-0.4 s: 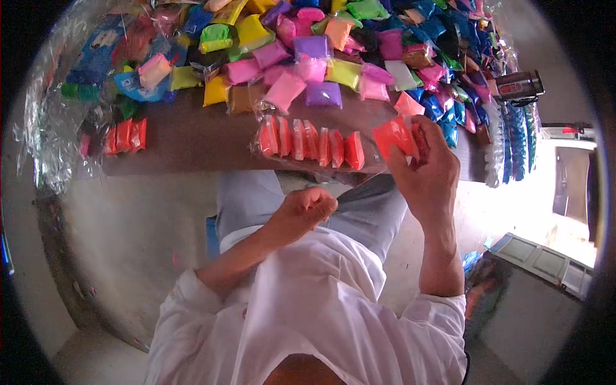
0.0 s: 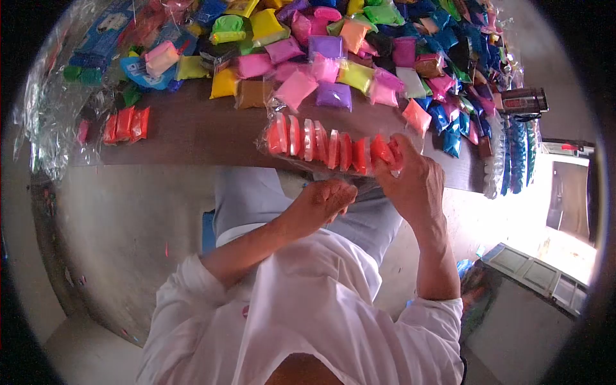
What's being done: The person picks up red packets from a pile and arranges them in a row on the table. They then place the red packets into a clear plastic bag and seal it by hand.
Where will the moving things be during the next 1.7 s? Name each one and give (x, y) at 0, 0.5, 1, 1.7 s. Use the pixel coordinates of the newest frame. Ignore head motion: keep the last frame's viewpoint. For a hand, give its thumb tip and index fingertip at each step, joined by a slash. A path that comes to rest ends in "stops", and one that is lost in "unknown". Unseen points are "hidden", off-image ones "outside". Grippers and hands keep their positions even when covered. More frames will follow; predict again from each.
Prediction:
left hand: (355, 194)/(350, 205) (351, 174)/(352, 200) stops
right hand: (383, 165)/(395, 138) (391, 177)/(395, 137) (388, 143)/(379, 114) (347, 123)/(349, 109)

